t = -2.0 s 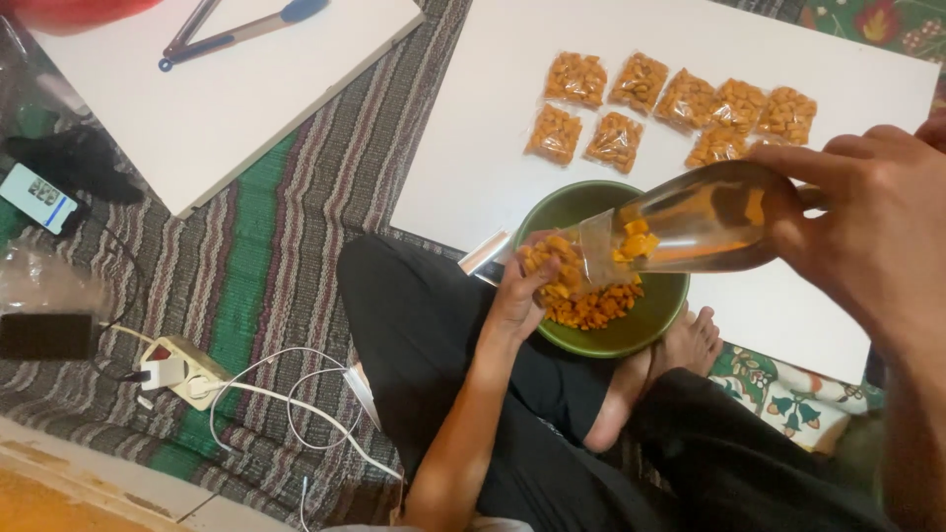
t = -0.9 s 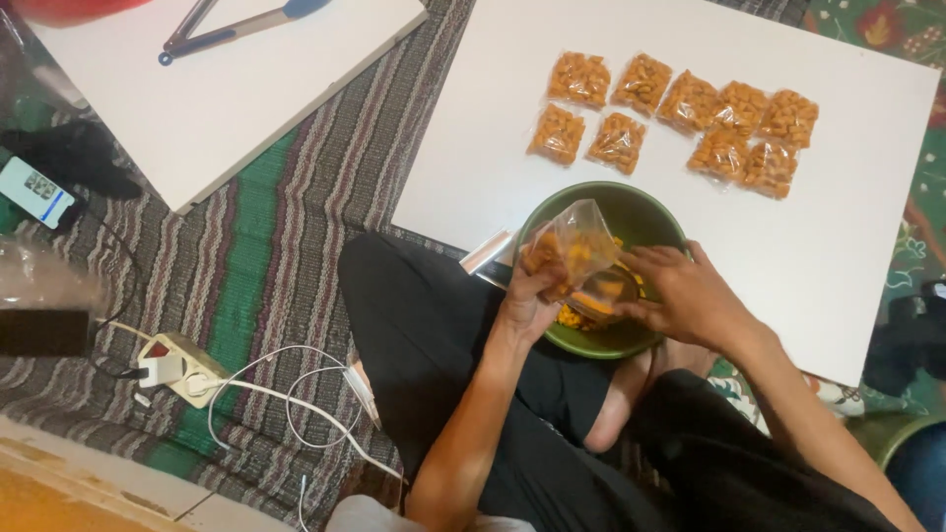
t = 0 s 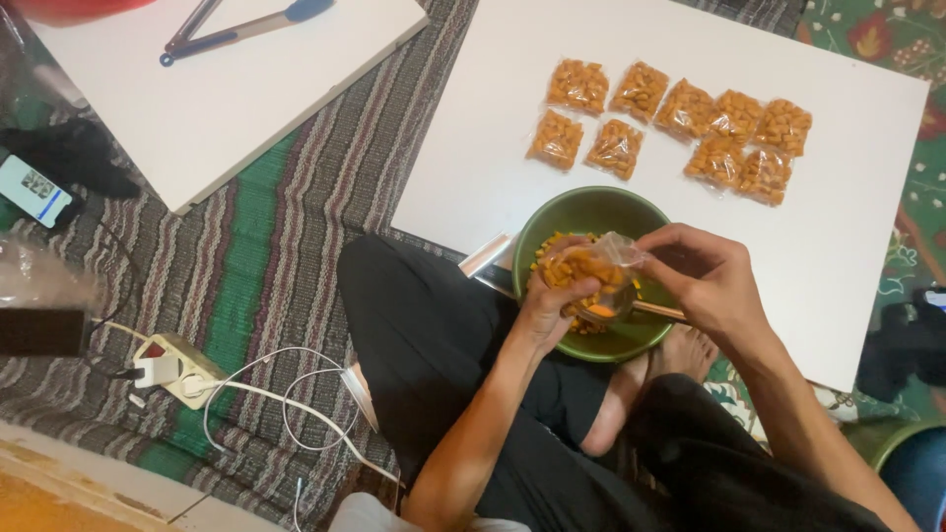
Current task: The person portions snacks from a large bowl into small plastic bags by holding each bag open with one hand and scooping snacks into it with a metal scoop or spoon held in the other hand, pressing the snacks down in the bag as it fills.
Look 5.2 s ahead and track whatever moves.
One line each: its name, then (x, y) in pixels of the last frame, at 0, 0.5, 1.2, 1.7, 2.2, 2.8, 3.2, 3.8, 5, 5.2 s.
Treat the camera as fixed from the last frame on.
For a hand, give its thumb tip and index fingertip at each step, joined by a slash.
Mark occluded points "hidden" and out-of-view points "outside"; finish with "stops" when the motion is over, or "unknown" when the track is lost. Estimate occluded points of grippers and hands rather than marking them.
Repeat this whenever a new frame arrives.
small clear bag of snacks: (582, 266) (582, 272) (588, 274) (580, 274) (579, 283) (578, 255) (599, 266) (590, 285) (573, 269) (585, 271)
left hand: (601, 287)/(584, 240) (607, 294)/(596, 244) (602, 284)/(589, 246) (598, 283)/(578, 239) (602, 300)/(583, 248) (544, 256)/(545, 231) (561, 268)/(553, 254) (598, 284)/(594, 267) (562, 246)/(563, 236) (582, 304)/(582, 252)
right hand: (635, 268)/(633, 255) (617, 288)/(633, 281) (617, 289)/(614, 282) (621, 289)/(620, 264) (629, 277)/(638, 245) (673, 239)/(684, 221) (609, 280)/(620, 273) (617, 291)/(616, 279) (575, 305)/(585, 271) (587, 301)/(596, 271)

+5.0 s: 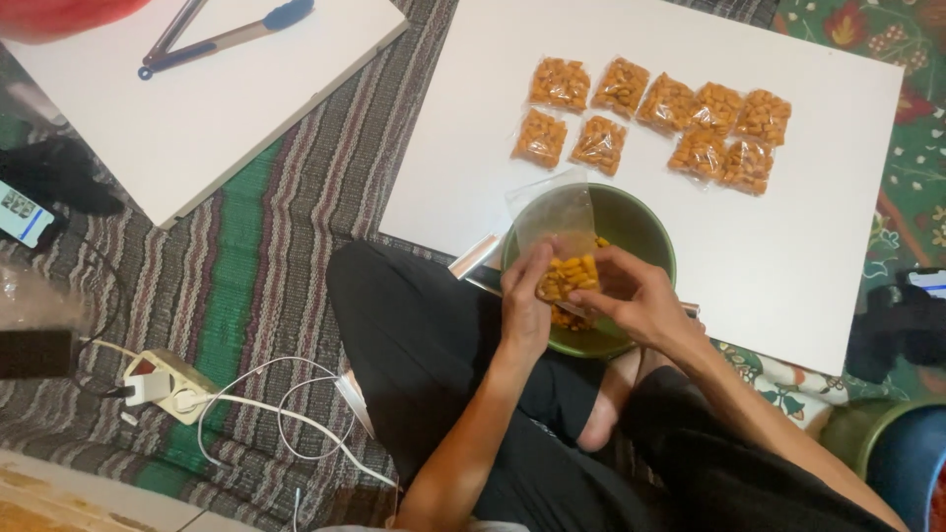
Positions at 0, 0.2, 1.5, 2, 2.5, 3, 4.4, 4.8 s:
small clear bag of snacks: (565, 266) (575, 268) (695, 170) (652, 167) stops
flat pack of empty plastic bags: (475, 257) (475, 257) (475, 257) (475, 257) (501, 250) (473, 229) (452, 237) (460, 249)
left hand: (552, 244)/(553, 233) (572, 301)/(570, 250) (470, 272)/(445, 238) (389, 265)/(385, 256) (495, 250)/(491, 226) (479, 235)/(476, 216) (467, 228)/(459, 217) (467, 235)/(458, 221)
right hand: (567, 302)/(576, 268) (578, 298)/(587, 268) (682, 200)/(693, 188) (652, 208)/(673, 190) (705, 195)/(697, 197) (739, 260)/(734, 248) (650, 367)/(664, 359) (798, 408)/(783, 453)

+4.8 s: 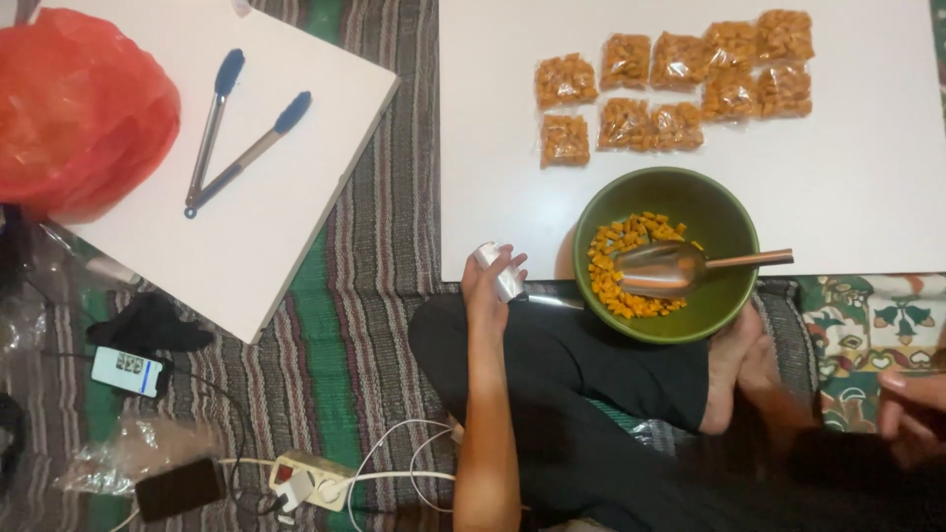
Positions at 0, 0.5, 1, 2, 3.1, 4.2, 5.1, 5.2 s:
flat pack of empty plastic bags: (500, 272) (501, 267) (558, 296) (525, 265) (547, 249) stops
small clear plastic bag: hidden hidden hidden (737, 265) (699, 288) (716, 259) (674, 303) (675, 296)
left hand: (503, 254)/(491, 240) (504, 260)/(493, 236) (570, 290)/(547, 246) (534, 265)/(515, 243) (650, 324)/(647, 311) (588, 305)/(589, 300) (658, 279)/(650, 272) (664, 282)/(639, 274)
right hand: (883, 368)/(874, 418) (772, 411)/(767, 451) (698, 330)/(729, 330) (746, 275)/(758, 281) (728, 294)/(702, 220) (730, 263)/(730, 277) (706, 324)/(704, 318) (702, 310)/(704, 305)

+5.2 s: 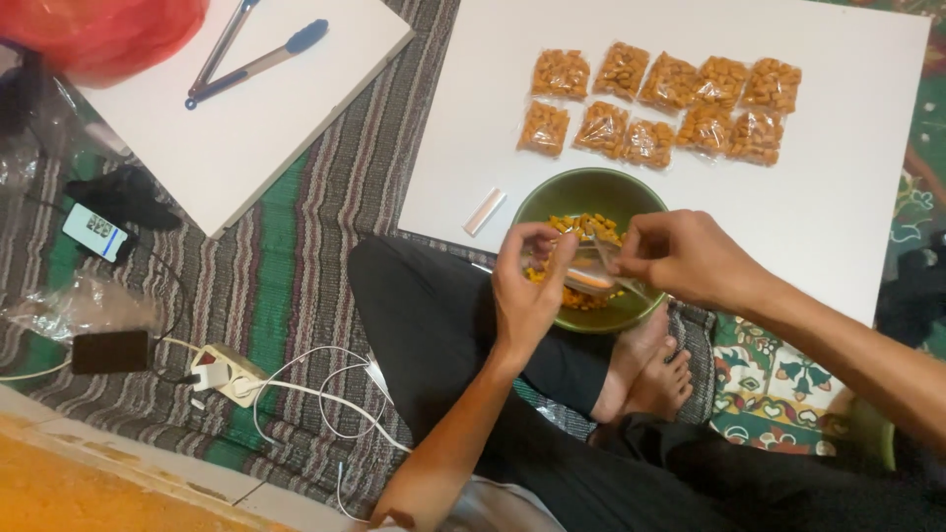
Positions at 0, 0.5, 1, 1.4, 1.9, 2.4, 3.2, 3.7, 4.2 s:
small clear plastic bag: (594, 262) (596, 235) (579, 230) (587, 228) (594, 223) (597, 270) (593, 249) (604, 256) (599, 273)
left hand: (577, 244)/(562, 238) (585, 256)/(576, 253) (570, 253)/(575, 248) (583, 257)/(589, 250) (602, 265)/(579, 243) (588, 253)/(594, 256) (590, 248)/(572, 234) (586, 245)/(585, 239) (589, 275)/(591, 258)
right hand: (622, 278)/(626, 274) (592, 282)/(607, 273) (614, 263)/(615, 243) (629, 234)/(636, 231) (625, 263)/(618, 238) (623, 264)/(614, 250) (604, 269)/(605, 228) (620, 245)/(617, 233) (620, 256)/(612, 236)

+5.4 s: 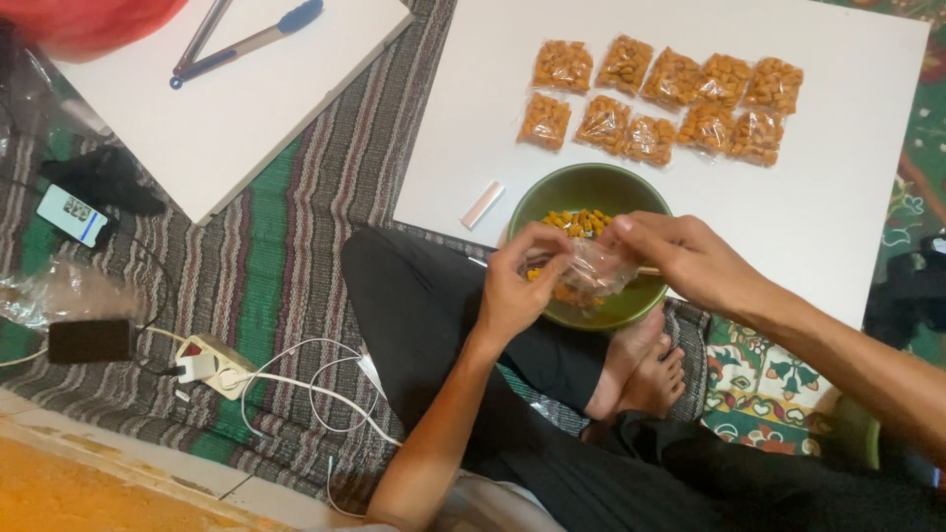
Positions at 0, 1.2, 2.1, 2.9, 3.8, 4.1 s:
small clear plastic bag: (594, 266) (600, 264) (597, 249) (587, 273) (602, 289) (563, 261)
left hand: (573, 254)/(570, 245) (588, 260)/(582, 254) (543, 248)/(528, 220) (598, 277)/(615, 235) (610, 304)/(624, 237) (580, 265)/(573, 231)
right hand: (609, 235)/(602, 271) (633, 274)/(604, 275) (604, 275)/(614, 231) (605, 270)/(608, 275) (604, 306)/(599, 278) (642, 246)/(629, 229)

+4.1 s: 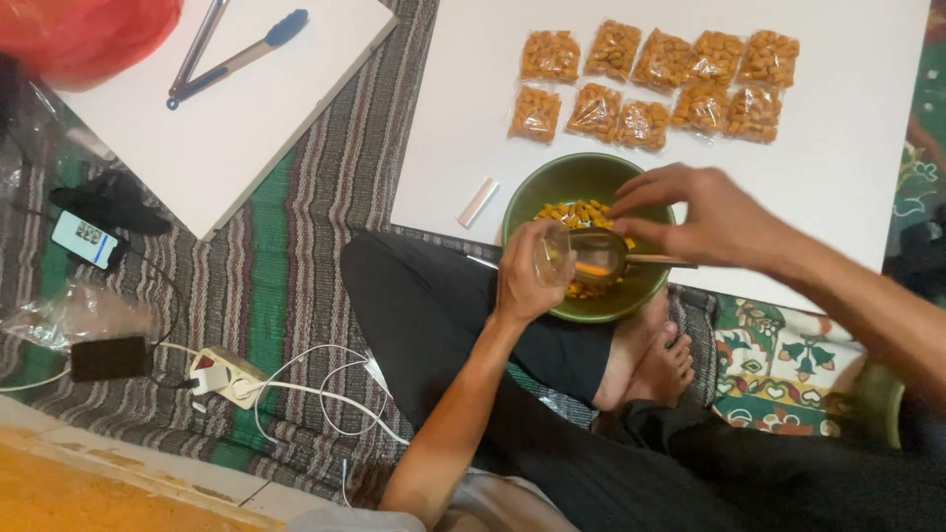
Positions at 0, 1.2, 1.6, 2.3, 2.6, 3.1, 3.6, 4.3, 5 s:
metal scoop: (603, 256) (601, 254) (597, 259) (596, 259) (610, 237) (614, 242) (612, 244) (616, 259) (614, 225)
left hand: (571, 259)/(560, 225) (562, 241)/(555, 226) (551, 238)/(545, 225) (554, 240)/(546, 225) (557, 240)/(548, 224) (558, 239)/(548, 221) (557, 238)/(549, 220) (557, 240)/(547, 223) (563, 259)/(553, 223)
right hand: (628, 235)/(615, 219) (631, 254)/(602, 223) (612, 253)/(597, 234) (631, 265)/(594, 236) (620, 239)/(604, 216) (634, 231)/(606, 215) (632, 231)/(604, 214) (646, 238)/(614, 223) (663, 182)/(648, 160)

